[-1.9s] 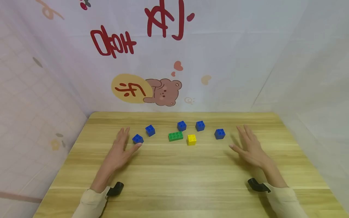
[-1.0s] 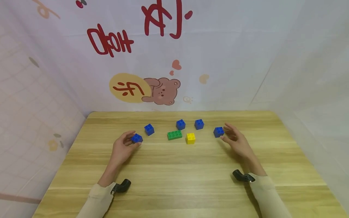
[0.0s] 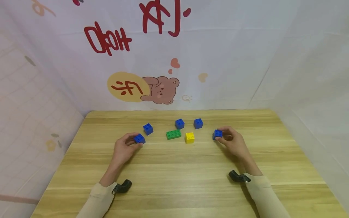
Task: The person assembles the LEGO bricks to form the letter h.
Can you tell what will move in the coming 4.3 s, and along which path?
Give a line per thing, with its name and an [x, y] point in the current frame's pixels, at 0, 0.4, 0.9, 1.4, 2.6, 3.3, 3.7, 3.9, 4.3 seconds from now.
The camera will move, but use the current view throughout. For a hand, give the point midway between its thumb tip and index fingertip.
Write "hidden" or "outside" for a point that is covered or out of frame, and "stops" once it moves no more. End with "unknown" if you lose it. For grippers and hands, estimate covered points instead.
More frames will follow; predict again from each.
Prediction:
blue square brick: [140, 139] [143, 140] [146, 141] [149, 142] [159, 146] [167, 147] [173, 147] [176, 147] [179, 149]
blue square brick: [218, 134] [215, 137] [211, 139] [207, 142] [198, 145] [193, 143] [188, 142] [187, 142] [183, 142]
left hand: [139, 140] [142, 141] [146, 143] [149, 144] [159, 148] [168, 149] [174, 148] [177, 149] [180, 148]
right hand: [218, 135] [215, 137] [210, 140] [206, 143] [197, 147] [191, 145] [187, 143] [185, 143] [182, 143]

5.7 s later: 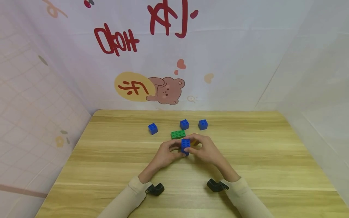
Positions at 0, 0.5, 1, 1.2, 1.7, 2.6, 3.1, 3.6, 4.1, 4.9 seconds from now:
left hand: [185, 150] [185, 151] [185, 151] [185, 151] [185, 150] [179, 143] [162, 128] [150, 124] [151, 128] [152, 131]
right hand: [184, 146] [184, 147] [185, 147] [184, 147] [185, 147] [184, 141] [187, 141] [195, 137] [195, 139] [195, 143]

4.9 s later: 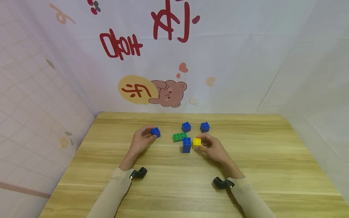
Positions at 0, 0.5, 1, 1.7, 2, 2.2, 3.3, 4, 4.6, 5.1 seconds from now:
blue square brick: [156, 133] [157, 136] [158, 139] [163, 143] [164, 145] [166, 147] [176, 153] [183, 156] [185, 158] [186, 158]
yellow square brick: [197, 143] [197, 145] [197, 150] [195, 156] [194, 158] [192, 159] [185, 161] [185, 164] hidden hidden
left hand: [154, 133] [156, 136] [157, 139] [162, 144] [165, 146] [166, 148] [177, 154] [183, 158] [187, 161] [187, 162]
right hand: [197, 145] [197, 147] [197, 153] [195, 159] [194, 161] [192, 161] [184, 164] stops

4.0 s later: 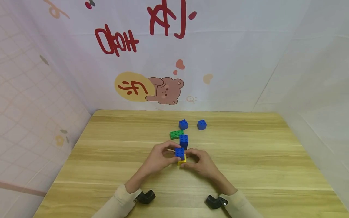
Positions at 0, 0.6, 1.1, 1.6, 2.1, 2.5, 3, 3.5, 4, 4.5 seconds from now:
blue square brick: [180, 153] [182, 155] [182, 155] [183, 155] [183, 156] [181, 155] [176, 151] [172, 146] [171, 142] [172, 141]
yellow square brick: [182, 161] hidden hidden hidden hidden [182, 164] [177, 158] [173, 154] [172, 151] [173, 149]
left hand: [180, 155] [183, 159] [184, 159] [184, 160] [184, 160] [181, 159] [176, 154] [172, 149] [171, 145] [172, 143]
right hand: [180, 162] [180, 162] [180, 162] [180, 162] [181, 163] [187, 160] [197, 149] [195, 140] [187, 136] [184, 134]

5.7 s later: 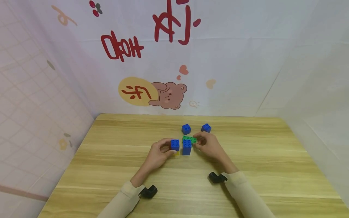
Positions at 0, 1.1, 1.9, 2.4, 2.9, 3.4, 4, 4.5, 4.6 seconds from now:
green rectangular brick: [190, 140] [193, 139] [195, 135] [193, 134] [188, 135] [183, 137] [180, 139] stops
right hand: [194, 142] [194, 143] [197, 138] [195, 137] [190, 138] [184, 140] [182, 141] stops

